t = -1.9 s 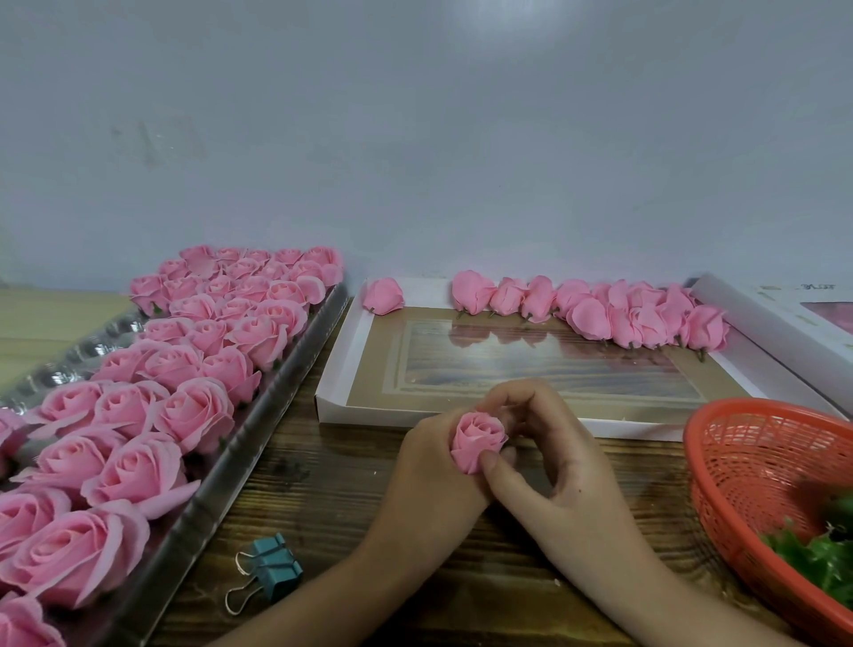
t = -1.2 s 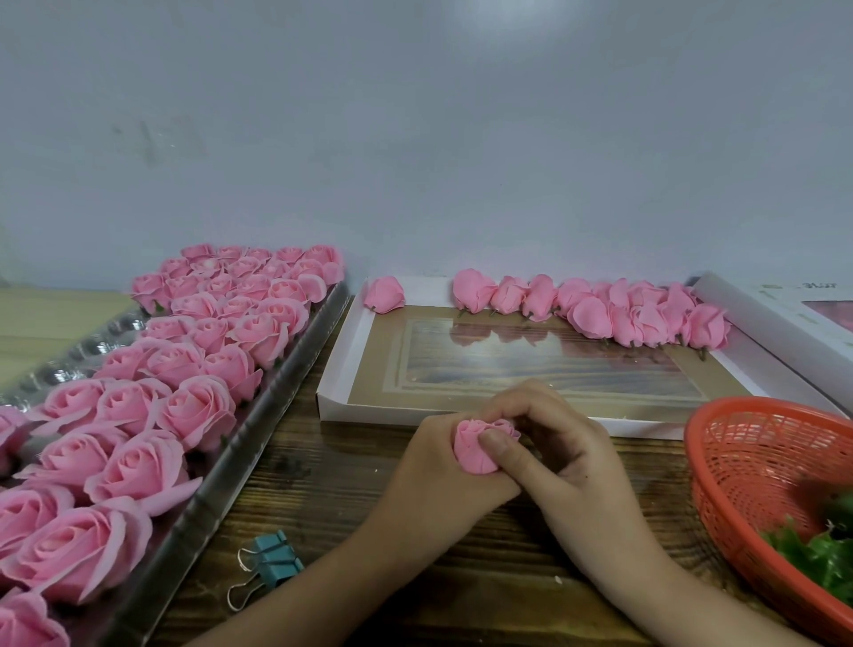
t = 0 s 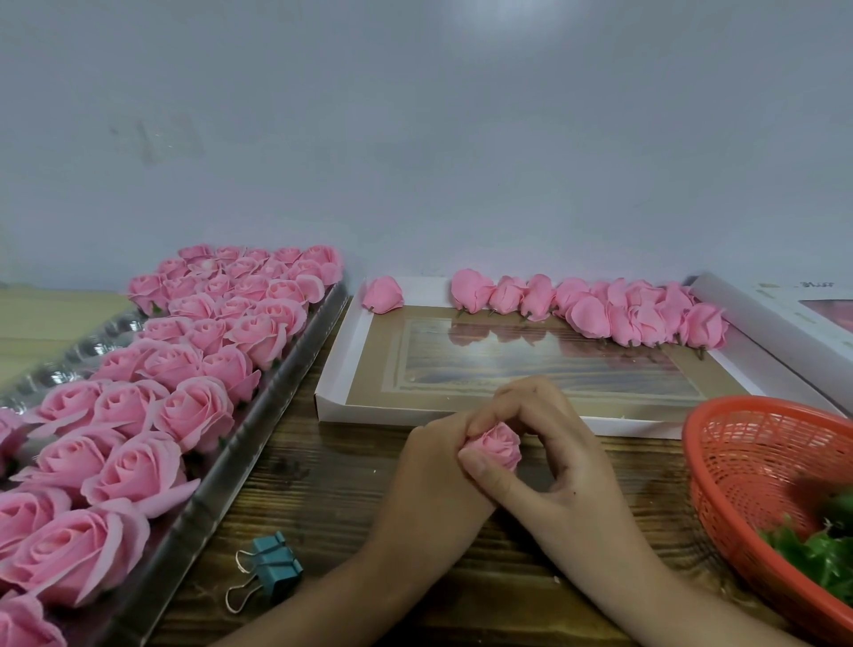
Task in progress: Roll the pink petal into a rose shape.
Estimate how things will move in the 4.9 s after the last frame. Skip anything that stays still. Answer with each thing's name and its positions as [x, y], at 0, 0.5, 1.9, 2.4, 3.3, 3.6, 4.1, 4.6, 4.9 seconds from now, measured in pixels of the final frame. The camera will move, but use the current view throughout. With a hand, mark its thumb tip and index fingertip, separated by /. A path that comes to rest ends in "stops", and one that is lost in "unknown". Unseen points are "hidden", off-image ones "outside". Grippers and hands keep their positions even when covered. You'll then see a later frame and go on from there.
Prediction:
left hand: [522, 452]/[535, 466] [535, 466]/[523, 483] [513, 456]/[495, 467] [509, 447]/[498, 470] [507, 454]/[525, 487] [527, 461]/[507, 484] [505, 451]/[498, 479] [523, 461]/[520, 481] [512, 452]/[501, 486]
right hand: [463, 446]/[469, 440] [470, 443]/[468, 451] [458, 447]/[459, 455] [462, 442]/[473, 438] [466, 446]/[469, 445] [463, 448]/[464, 451] [460, 446]/[470, 448] [462, 450]/[472, 444] [461, 447]/[466, 455]

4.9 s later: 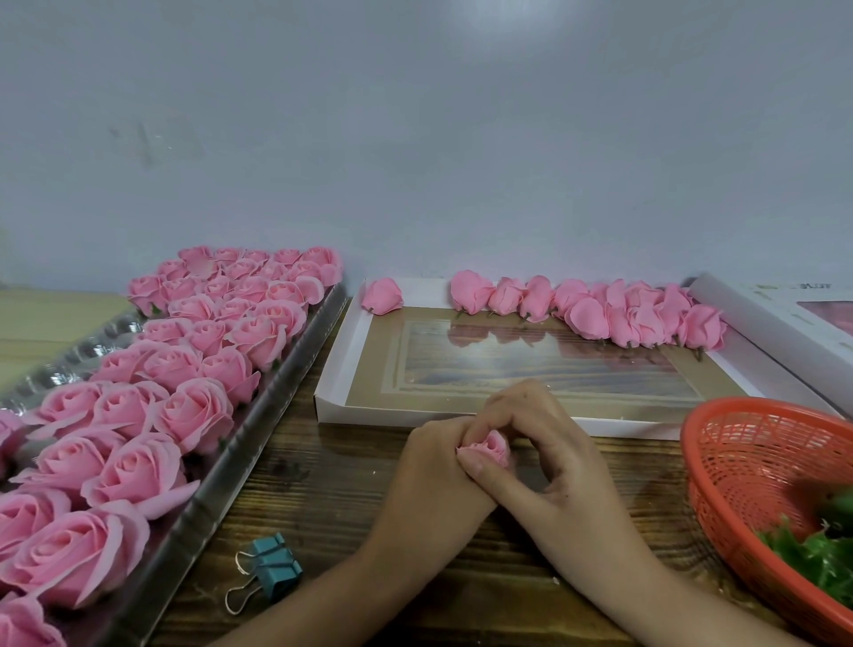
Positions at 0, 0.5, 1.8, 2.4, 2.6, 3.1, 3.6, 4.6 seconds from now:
left hand: [512, 453]/[500, 487] [521, 454]/[519, 478] [523, 456]/[502, 477] [523, 459]/[495, 482] [527, 464]/[501, 485] [529, 462]/[503, 467] [509, 453]/[529, 470] [526, 468]/[501, 465]
right hand: [460, 448]/[466, 456] [463, 450]/[472, 435] [465, 445]/[471, 454] [465, 444]/[471, 452] [465, 445]/[472, 454] [468, 440]/[471, 449] [461, 449]/[470, 434] [461, 448]/[469, 451]

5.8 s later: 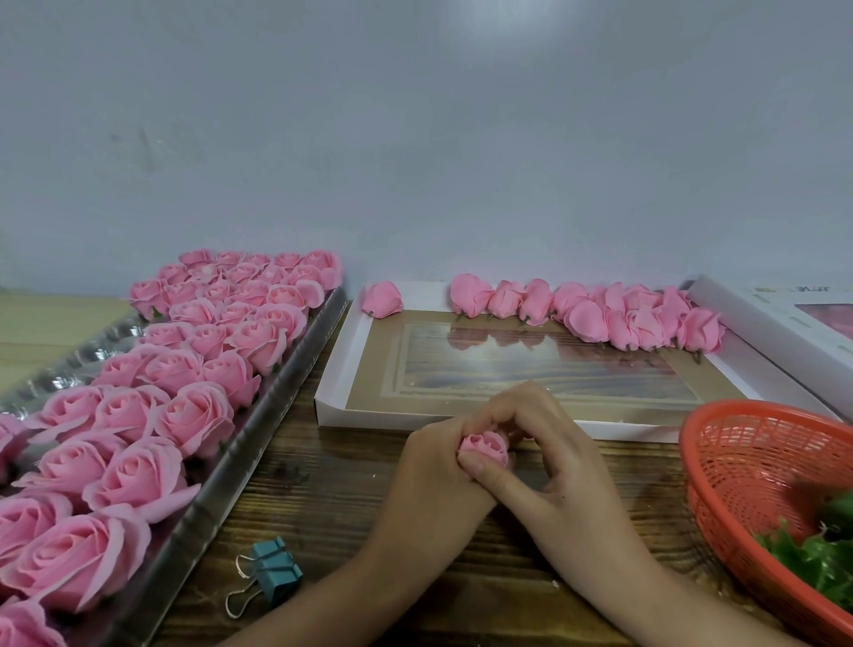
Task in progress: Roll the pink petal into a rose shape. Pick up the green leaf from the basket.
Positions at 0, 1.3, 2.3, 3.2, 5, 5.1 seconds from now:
left hand: [510, 454]/[513, 480] [511, 454]/[511, 485] [529, 466]/[508, 486] [516, 456]/[520, 471] unknown

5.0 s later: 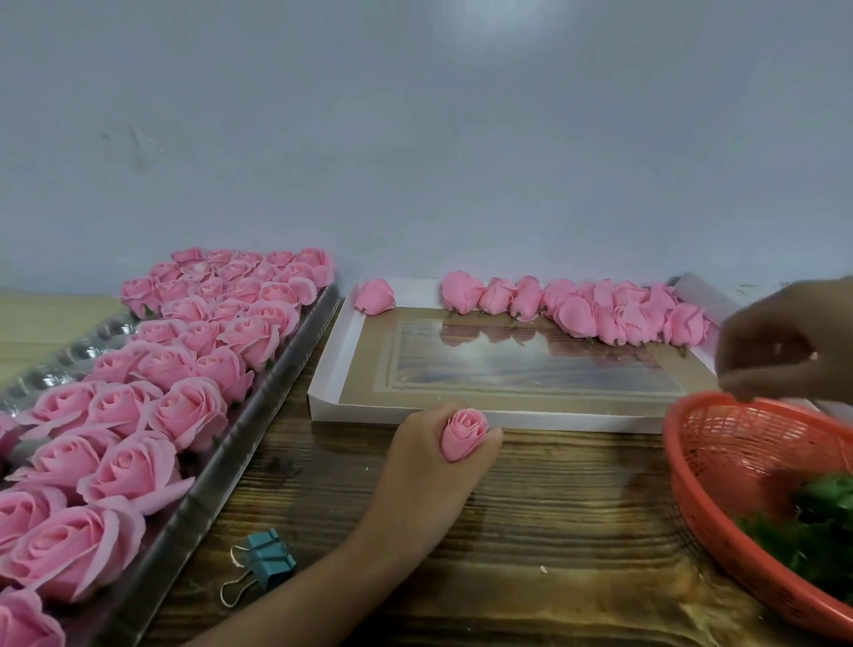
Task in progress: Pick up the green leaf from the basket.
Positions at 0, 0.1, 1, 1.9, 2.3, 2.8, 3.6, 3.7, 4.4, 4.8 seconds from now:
green leaf calyx: hidden hidden hidden [744, 412] [753, 420] [759, 423] [775, 428] [774, 426] [769, 431] [752, 413]

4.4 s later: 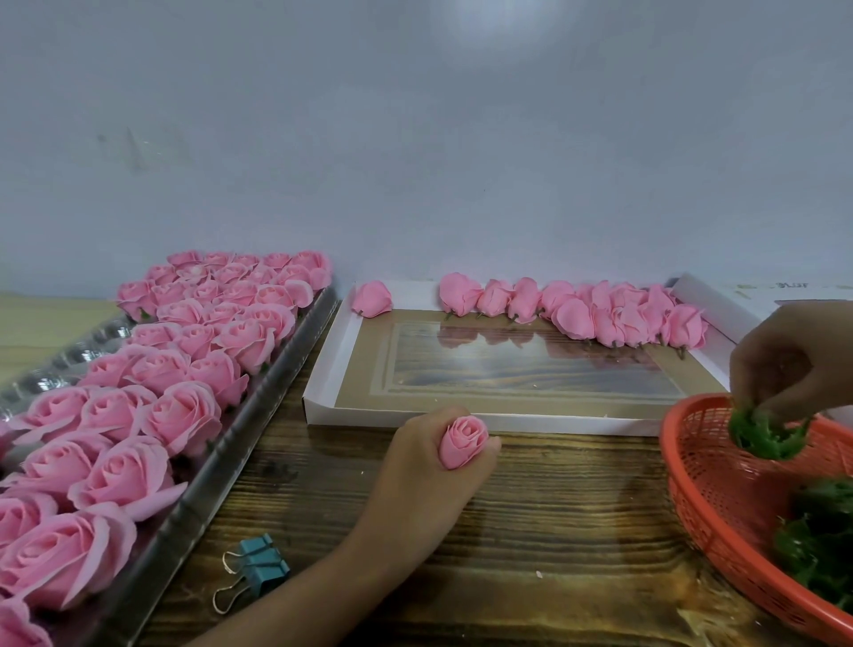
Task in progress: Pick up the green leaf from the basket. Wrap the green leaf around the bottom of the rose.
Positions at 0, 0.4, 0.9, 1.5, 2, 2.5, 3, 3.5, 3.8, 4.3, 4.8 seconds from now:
pink foam rose: [462, 442] [463, 442] [464, 442] [464, 442] [465, 442] [465, 442] [464, 442] [444, 426] [404, 413] [438, 437] [450, 434]
green leaf calyx: [768, 434] [751, 416] [764, 415] [776, 406] [771, 419] [767, 406] [763, 412] [664, 335] [507, 493] [462, 502] [463, 493]
green leaf calyx: hidden hidden hidden hidden hidden [757, 417] [709, 469] stops
left hand: [504, 436]/[496, 477] [505, 436]/[496, 475] [505, 437]/[489, 472] [504, 438]/[482, 471] [502, 438]/[488, 479] [505, 437]/[485, 474] [505, 437]/[488, 474] [487, 408]/[478, 463] [443, 383]/[455, 439] [470, 401]/[502, 427] [485, 405]/[510, 424]
right hand: [749, 418]/[732, 407] [746, 409]/[715, 374] [775, 404]/[713, 379] [772, 390]/[724, 397] [739, 413]/[732, 401] [760, 391]/[750, 406] [740, 398]/[733, 387] [642, 338]/[633, 331] [494, 485]/[496, 491] [465, 493]/[437, 475] [463, 486]/[429, 471]

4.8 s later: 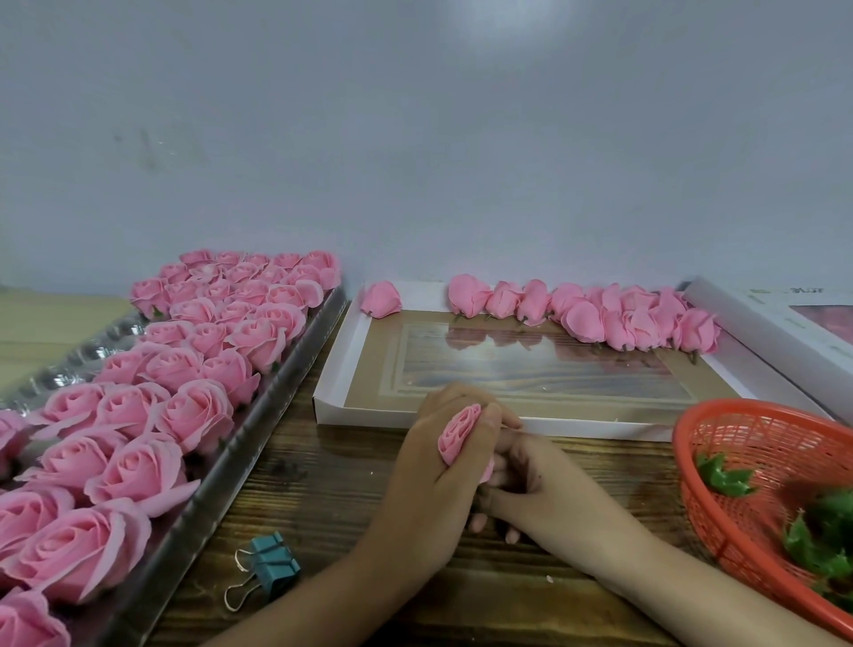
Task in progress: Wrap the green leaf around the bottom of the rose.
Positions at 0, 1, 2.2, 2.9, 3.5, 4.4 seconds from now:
pink foam rose: [461, 436] [456, 426] [465, 434] [444, 422] [449, 424] [450, 426]
green leaf calyx: [472, 495] [475, 478] hidden [469, 459] hidden hidden
left hand: [496, 408]/[521, 428] [485, 397]/[518, 401] [499, 403]/[511, 421] [475, 390]/[497, 405] [473, 401]/[496, 414] [477, 393]/[499, 418]
right hand: [472, 489]/[439, 473] [481, 469]/[452, 463] [472, 460]/[449, 432] [476, 452]/[457, 436] [470, 449]/[460, 436] [473, 445]/[462, 437]

